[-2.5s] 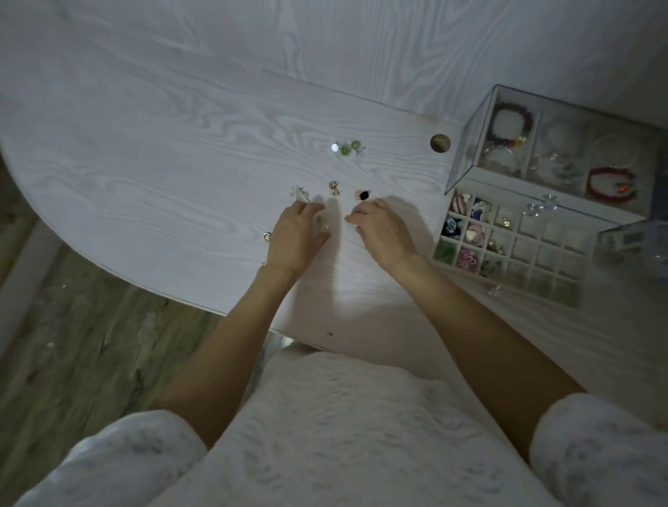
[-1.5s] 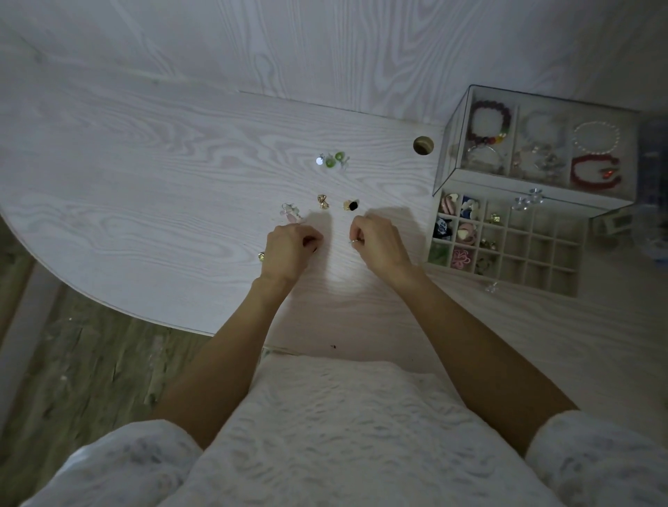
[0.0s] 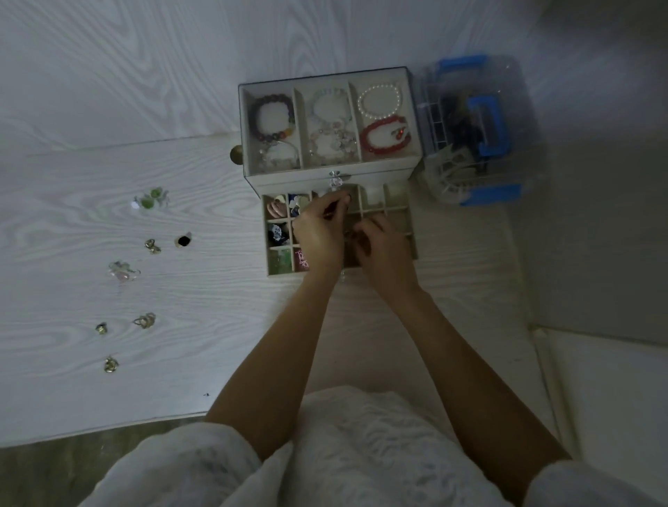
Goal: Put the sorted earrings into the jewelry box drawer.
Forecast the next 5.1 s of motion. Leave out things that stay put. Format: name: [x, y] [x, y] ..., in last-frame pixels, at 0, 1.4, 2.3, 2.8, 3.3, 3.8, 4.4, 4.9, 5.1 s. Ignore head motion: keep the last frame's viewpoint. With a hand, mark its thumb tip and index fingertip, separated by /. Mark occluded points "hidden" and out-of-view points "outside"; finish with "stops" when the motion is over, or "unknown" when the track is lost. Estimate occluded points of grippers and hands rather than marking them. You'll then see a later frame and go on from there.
gold rectangular earrings: [111, 365] [111, 365] [111, 364] [151, 351] hidden hidden hidden [376, 251] [376, 251]
gold hoop earrings: [145, 321] [145, 321] [153, 329] [198, 331] [358, 257] [353, 254] stops
left hand: [344, 198]/[343, 189] [117, 378]/[82, 365] [111, 367]/[108, 355] [150, 351]/[156, 343] [229, 316]/[231, 314] [260, 284]/[266, 279] [383, 247]/[385, 239] [282, 271]/[283, 261] [160, 313]/[165, 301]
right hand: [360, 244]/[356, 235] [169, 333]/[155, 316] [155, 330]/[154, 328] [196, 335]/[196, 333] [350, 259]/[350, 250] [374, 268]/[374, 256] [401, 273]/[406, 248] [367, 284]/[365, 269] [282, 310]/[277, 307]

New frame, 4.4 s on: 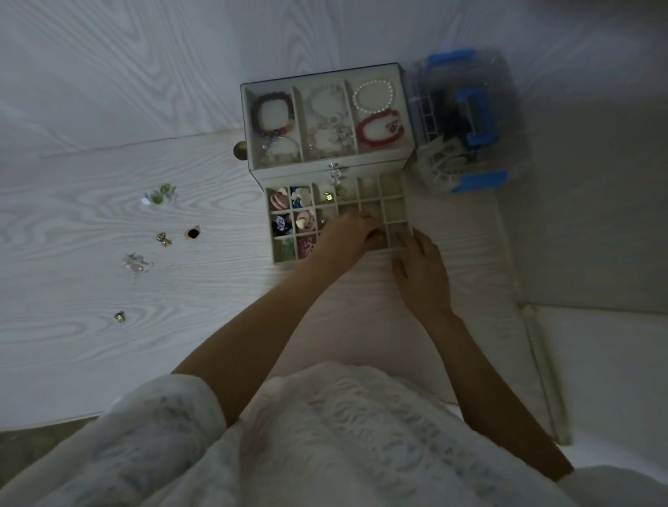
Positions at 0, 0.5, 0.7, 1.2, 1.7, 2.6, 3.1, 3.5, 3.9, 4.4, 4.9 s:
silver dangling earrings: [137, 263] [137, 263] [137, 263] [137, 263] [137, 271] [131, 274] [173, 273] [310, 270] [386, 215] [377, 212] [376, 212]
small gold stud earrings: [120, 316] [120, 316] [120, 316] [118, 314] [130, 306] [149, 305] [156, 307] [215, 291] [282, 268] [295, 262] [374, 198]
left hand: [380, 234]/[382, 227] [287, 258]/[288, 248] [175, 300]/[179, 289] [120, 320]/[115, 312] [127, 312]/[129, 304] [146, 312]/[146, 307] [151, 314]/[151, 314] [214, 298]/[212, 294] [284, 273]/[282, 268] [295, 268]/[294, 262] [368, 198]/[367, 192]
right hand: [398, 257]/[402, 235] [366, 267]/[364, 254] [288, 294]/[283, 292] [153, 270]/[139, 263] [142, 268]/[134, 263] [133, 276]/[128, 271] [165, 274]/[169, 272] [297, 272]/[297, 272] [380, 215]/[381, 214] [381, 210]/[379, 205] [410, 240]/[411, 221]

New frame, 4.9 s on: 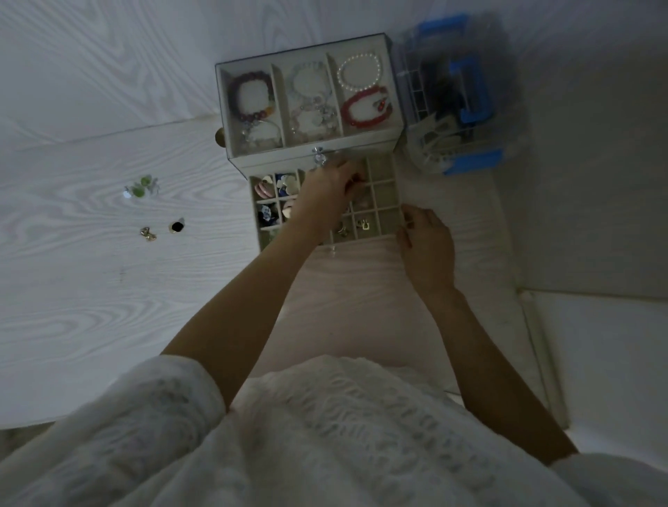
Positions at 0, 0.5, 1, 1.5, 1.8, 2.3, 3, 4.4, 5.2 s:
black and gold earrings: [177, 226] [177, 226] [177, 226] [177, 226] [177, 226] [183, 231] [200, 246] [212, 249] [211, 249]
small gold earring pair: [147, 233] [147, 233] [147, 233] [147, 233] [147, 233] [156, 234] [194, 247] [188, 254] [190, 255]
left hand: [357, 183]/[355, 176] [356, 185]/[364, 177] [344, 211]/[349, 204] [139, 270]/[124, 251] [149, 239]/[133, 216] [152, 235]/[154, 233] [181, 258]/[177, 261] [179, 272]/[172, 268] [189, 255]/[189, 252]
right hand: [403, 226]/[404, 206] [404, 229]/[405, 205] [404, 234]/[401, 218] [214, 250]/[206, 244] [171, 222]/[157, 210] [182, 230]/[182, 229] [196, 247]/[199, 244] [211, 253]/[211, 248] [212, 253]/[211, 248]

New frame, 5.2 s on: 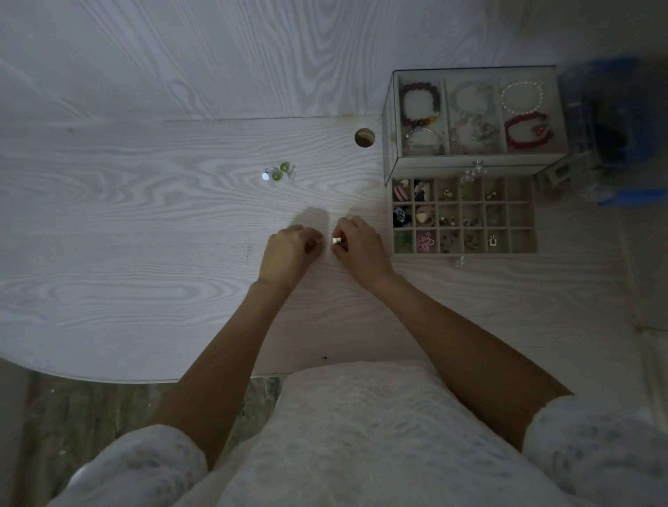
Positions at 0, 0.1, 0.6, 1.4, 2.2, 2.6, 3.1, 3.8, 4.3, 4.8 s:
green bead earrings: [279, 172] [279, 172] [279, 172] [279, 172] [279, 172] [279, 172] [335, 202] [431, 253] [510, 194] [524, 188]
black and gold earrings: [337, 240] [337, 241] [508, 251] [516, 243] hidden hidden hidden hidden hidden hidden
small gold earring pair: [317, 244] [319, 243] hidden hidden [523, 217] stops
left hand: [319, 243]/[317, 240] [320, 242]/[319, 242] [360, 260]/[359, 256] [530, 220]/[534, 217] [417, 232]/[413, 231] [300, 281]/[283, 251] [293, 277]/[282, 249] [430, 256]/[425, 243] [516, 188]/[508, 184] [527, 185]/[523, 180]
right hand: [338, 244]/[339, 239] [338, 244]/[338, 239] [497, 253]/[502, 245] [536, 253]/[533, 245] [484, 257]/[471, 249] [314, 209]/[298, 195] [297, 188]/[281, 184] [425, 254]/[422, 238] [519, 202]/[515, 197] [522, 225]/[525, 206]

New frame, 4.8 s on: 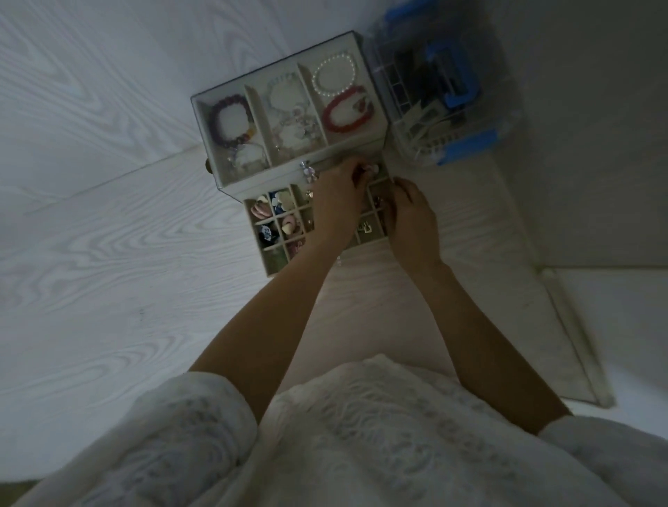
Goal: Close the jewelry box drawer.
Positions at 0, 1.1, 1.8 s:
jewelry box drawer with compartments: [318, 218] [326, 207] [311, 182]
left hand: [369, 168]/[367, 162] [279, 266]/[266, 243] [243, 199]/[237, 197]
right hand: [390, 204]/[390, 183] [382, 242]/[401, 208] [355, 195]/[359, 159]

